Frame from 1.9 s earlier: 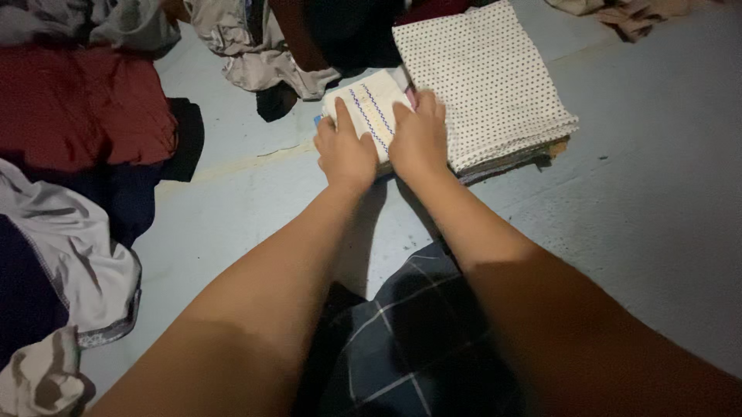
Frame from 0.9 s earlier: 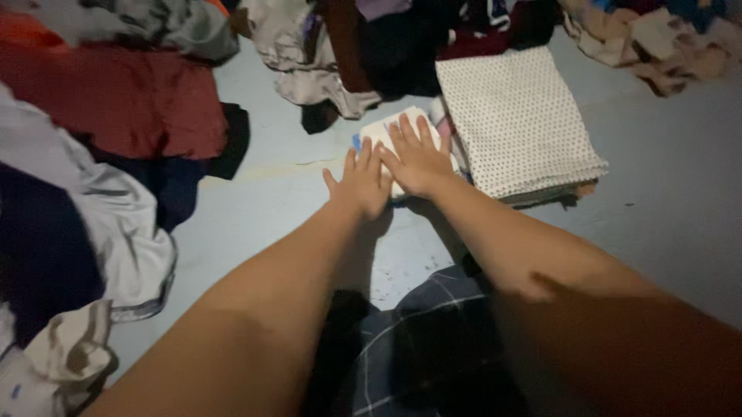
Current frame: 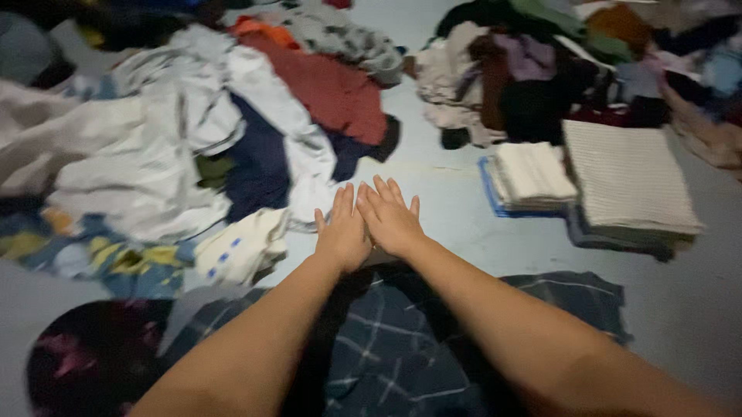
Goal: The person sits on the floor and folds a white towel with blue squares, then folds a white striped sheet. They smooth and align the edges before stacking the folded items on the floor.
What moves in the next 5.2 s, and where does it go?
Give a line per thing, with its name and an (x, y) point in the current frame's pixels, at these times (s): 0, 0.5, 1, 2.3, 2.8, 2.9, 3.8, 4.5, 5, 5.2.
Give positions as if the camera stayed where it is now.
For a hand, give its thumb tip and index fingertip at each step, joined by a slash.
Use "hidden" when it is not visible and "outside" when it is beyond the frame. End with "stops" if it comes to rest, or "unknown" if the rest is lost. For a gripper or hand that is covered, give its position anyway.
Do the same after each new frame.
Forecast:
white towel with blue squares: (241, 249) (245, 258) (275, 246) (408, 200) (381, 223) (383, 223) (387, 205) (363, 217) (394, 227) (393, 219)
left hand: (371, 234)/(360, 187) (292, 243)/(274, 203) (273, 271)/(255, 256) (317, 183)/(323, 191) (366, 173)/(379, 178) (375, 174)/(388, 181) (286, 149)/(306, 144) (315, 136)/(359, 147) (394, 164)/(417, 178) (389, 168)/(386, 147)
right hand: (360, 204)/(364, 185) (289, 226)/(291, 207) (271, 270)/(263, 256) (510, 174)/(503, 173) (405, 208)/(399, 191) (401, 210)/(395, 192) (473, 175)/(471, 165) (346, 230)/(347, 210) (420, 160)/(414, 170) (420, 169)/(416, 165)

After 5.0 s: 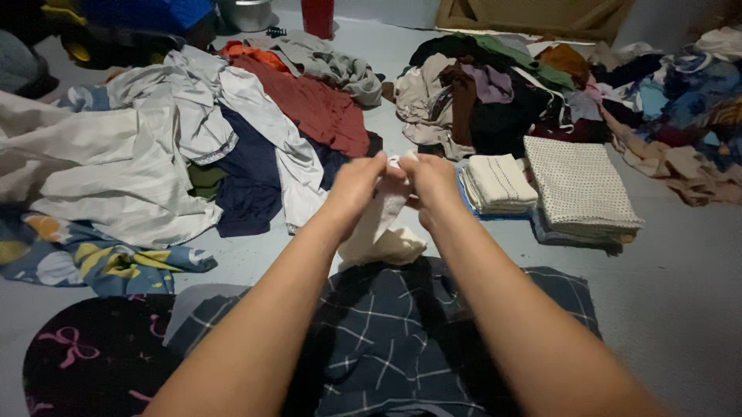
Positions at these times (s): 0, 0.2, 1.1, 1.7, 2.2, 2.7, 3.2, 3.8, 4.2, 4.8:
white towel with blue squares: (380, 220) (379, 212) (413, 199) (404, 200) (405, 203) (390, 229) (392, 227) (405, 222) (403, 223) (396, 227)
left hand: (382, 155)/(400, 170) (377, 159)/(374, 142) (388, 178)/(394, 170) (300, 170)/(308, 163) (263, 175)/(275, 164) (249, 180)/(243, 172) (380, 159)/(382, 144) (382, 136)/(389, 133) (393, 146)/(399, 141) (397, 153)/(400, 144)
right hand: (403, 153)/(398, 163) (404, 160)/(400, 158) (463, 114)/(459, 120) (580, 119)/(570, 126) (612, 127)/(597, 124) (563, 122)/(548, 140) (406, 149)/(398, 146) (411, 142)/(409, 132) (411, 148)/(411, 138) (409, 148)/(414, 140)

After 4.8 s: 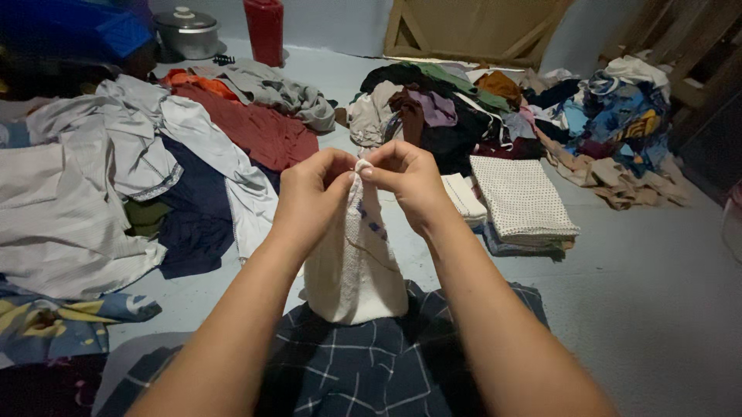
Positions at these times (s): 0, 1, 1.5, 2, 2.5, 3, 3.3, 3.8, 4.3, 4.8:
white towel with blue squares: (355, 249) (362, 232) (352, 224) (359, 224) (371, 238) (369, 242) (366, 240) (369, 244) (377, 250) (345, 231)
left hand: (350, 176)/(353, 167) (285, 198)/(284, 194) (290, 178)/(293, 170) (291, 188)/(288, 181) (376, 202)/(367, 171) (378, 169)/(377, 163) (370, 165)/(368, 161) (373, 174)/(375, 155) (384, 188)/(383, 181) (335, 144)/(329, 136)
right hand: (363, 171)/(367, 163) (426, 149)/(423, 143) (440, 160)/(437, 148) (444, 166)/(441, 153) (390, 168)/(394, 158) (386, 175)/(388, 166) (378, 193)/(375, 187) (382, 195)/(386, 205) (385, 197)/(390, 203) (380, 235)/(390, 239)

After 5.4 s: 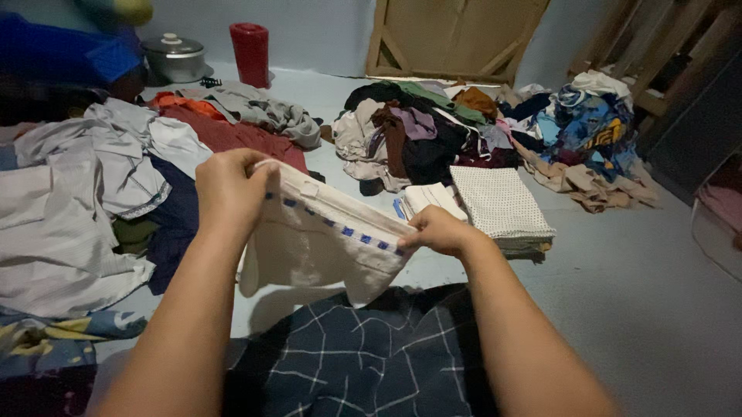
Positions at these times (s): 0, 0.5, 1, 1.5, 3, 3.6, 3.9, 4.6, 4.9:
white towel with blue squares: (325, 237) (337, 231) (347, 227) (349, 237) (344, 243) (328, 241) (324, 235) (331, 232) (329, 239)
left hand: (271, 166)/(265, 160) (263, 178)/(253, 170) (265, 185)/(256, 170) (314, 209)/(300, 179) (354, 184)/(345, 173) (320, 170)/(317, 159) (286, 160)/(280, 147) (268, 164)/(256, 154) (273, 169)/(263, 158)
right hand: (400, 246)/(406, 246) (422, 194)/(418, 197) (432, 186)/(432, 180) (379, 183)/(375, 171) (353, 184)/(356, 179) (368, 234)/(365, 224) (377, 227)/(383, 227) (390, 189)/(395, 194) (394, 195)/(400, 194)

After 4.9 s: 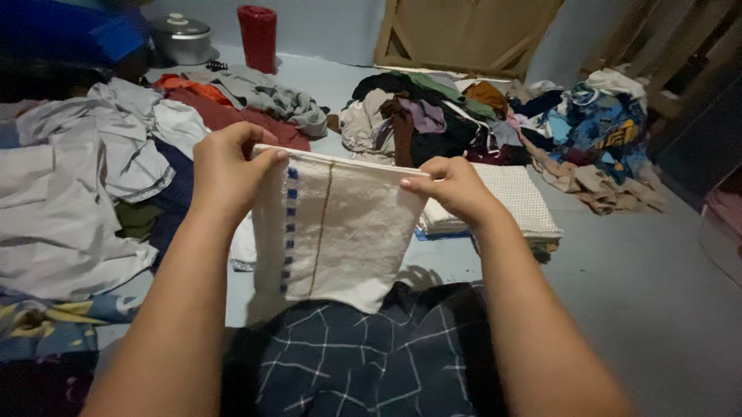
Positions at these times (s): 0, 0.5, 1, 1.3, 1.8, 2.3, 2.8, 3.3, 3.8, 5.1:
white towel with blue squares: (339, 229) (350, 216) (347, 224) (345, 215) (356, 227) (338, 248) (350, 219) (350, 221) (358, 215) (366, 211)
left hand: (283, 155)/(272, 144) (286, 159)/(282, 150) (286, 165)/(285, 157) (243, 136)/(285, 134) (309, 204)/(324, 203) (298, 183)/(309, 192) (310, 167)/(315, 161) (306, 159)/(310, 152) (304, 165)/(296, 140) (306, 178)/(302, 143)
right hand: (406, 186)/(412, 185) (422, 177)/(422, 156) (430, 167)/(431, 167) (427, 157)/(406, 159) (429, 168)/(418, 159) (413, 213)/(417, 180) (419, 203)/(426, 164) (418, 209)/(425, 169) (431, 191)/(445, 158) (440, 191)/(438, 163)

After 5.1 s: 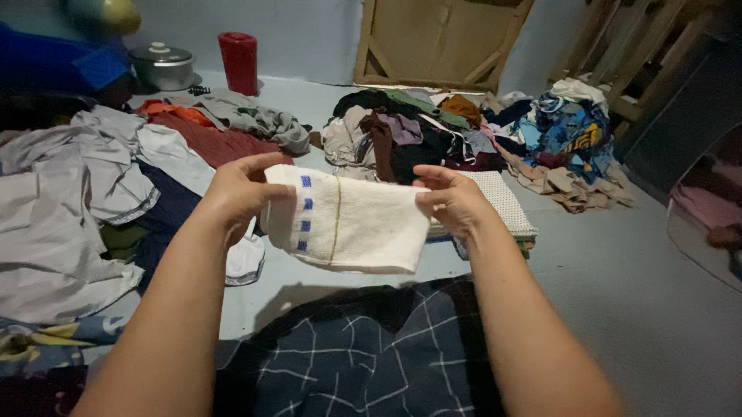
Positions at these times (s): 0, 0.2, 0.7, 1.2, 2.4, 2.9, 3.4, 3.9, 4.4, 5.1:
white towel with blue squares: (350, 220) (349, 214) (345, 218) (339, 225) (311, 239) (313, 243) (313, 230) (305, 234) stops
left hand: (291, 192)/(285, 160) (291, 194)/(288, 161) (285, 193)/(282, 169) (277, 207)/(273, 184) (328, 184)/(324, 178) (331, 203)/(331, 187) (315, 189)/(313, 169) (315, 175)/(311, 156) stops
right hand: (419, 197)/(416, 171) (423, 204)/(417, 173) (420, 214)/(412, 189) (411, 215)/(404, 196) (340, 230)/(345, 218) (335, 226)/(337, 211) (359, 226)/(360, 220) (346, 235)/(343, 194) (352, 195)/(360, 200) (358, 196)/(358, 207)

